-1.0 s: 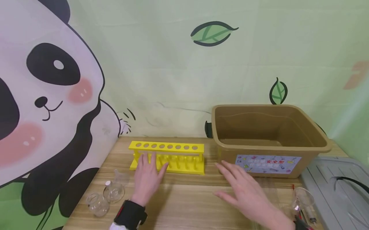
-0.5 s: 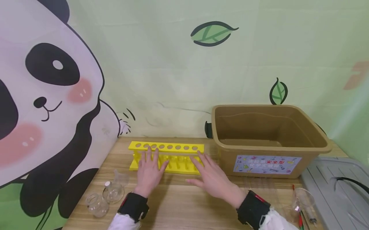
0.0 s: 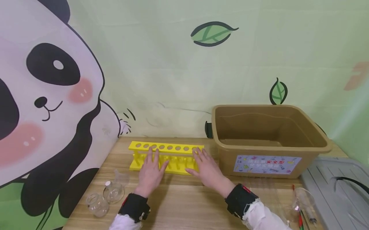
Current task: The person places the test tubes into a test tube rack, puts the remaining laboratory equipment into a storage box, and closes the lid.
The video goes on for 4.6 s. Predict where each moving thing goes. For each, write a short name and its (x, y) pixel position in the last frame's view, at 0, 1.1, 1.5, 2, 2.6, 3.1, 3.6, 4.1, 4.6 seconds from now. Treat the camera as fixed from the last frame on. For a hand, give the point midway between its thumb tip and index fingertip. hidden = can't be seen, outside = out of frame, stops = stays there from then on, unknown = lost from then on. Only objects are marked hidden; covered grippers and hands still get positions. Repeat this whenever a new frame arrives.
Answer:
yellow test tube rack: (167, 158) (181, 173) (187, 177) (193, 184) (196, 186) stops
left hand: (163, 152) (155, 150) (156, 156) (162, 168) (156, 167) (157, 168) stops
right hand: (187, 157) (205, 178) (211, 180) (222, 182) (236, 176) (243, 185) (241, 190) (240, 190) (243, 189)

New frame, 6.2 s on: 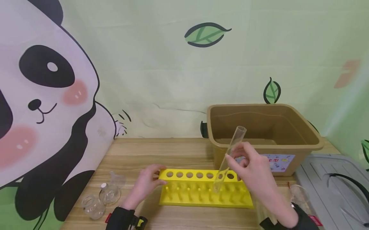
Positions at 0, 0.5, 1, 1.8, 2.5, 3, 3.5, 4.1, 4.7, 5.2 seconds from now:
clear glass test tube: (228, 160) (199, 152) (178, 156) (171, 160) (170, 167) (169, 171) stops
right hand: (223, 152) (196, 151) (176, 154) (167, 154) (166, 158) (167, 160) (167, 161) (168, 162) (181, 153) (200, 148)

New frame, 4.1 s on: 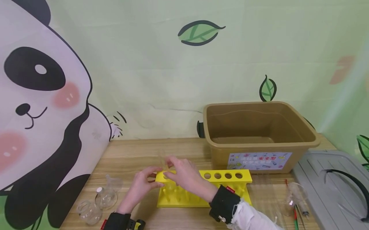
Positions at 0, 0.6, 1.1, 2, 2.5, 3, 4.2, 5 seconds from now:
right hand: (164, 164) (178, 154) (197, 149) (238, 159) (247, 175) (246, 185) stops

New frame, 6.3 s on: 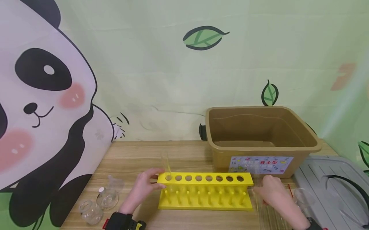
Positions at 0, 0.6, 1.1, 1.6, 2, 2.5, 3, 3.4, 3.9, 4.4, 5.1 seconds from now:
clear glass test tube: (260, 203) (259, 196) (259, 192) (249, 182) (239, 171) (224, 162) (209, 157) (198, 157) (186, 157) (180, 157) (178, 163)
right hand: (250, 186) (252, 182) (251, 178) (241, 169) (232, 161) (218, 155) (204, 154) (194, 154) (183, 153) (178, 153) (174, 159)

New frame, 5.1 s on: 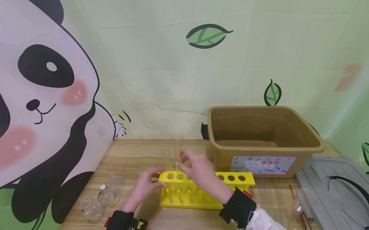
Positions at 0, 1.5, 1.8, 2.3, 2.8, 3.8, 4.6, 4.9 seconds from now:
clear glass test tube: (179, 162) (179, 174) stops
right hand: (176, 158) (179, 163) (184, 162) (206, 151) (234, 147) (248, 173) (252, 185) (253, 187)

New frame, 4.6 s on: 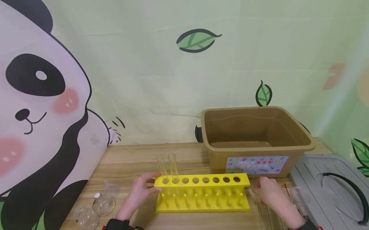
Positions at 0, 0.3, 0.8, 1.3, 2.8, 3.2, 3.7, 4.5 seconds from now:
clear glass test tube: (265, 212) (265, 212) (266, 212) (266, 211) (263, 198) (261, 190) (256, 178) (231, 164)
right hand: (248, 185) (249, 188) (250, 190) (249, 192) (255, 182) (252, 175) (248, 165) (225, 159)

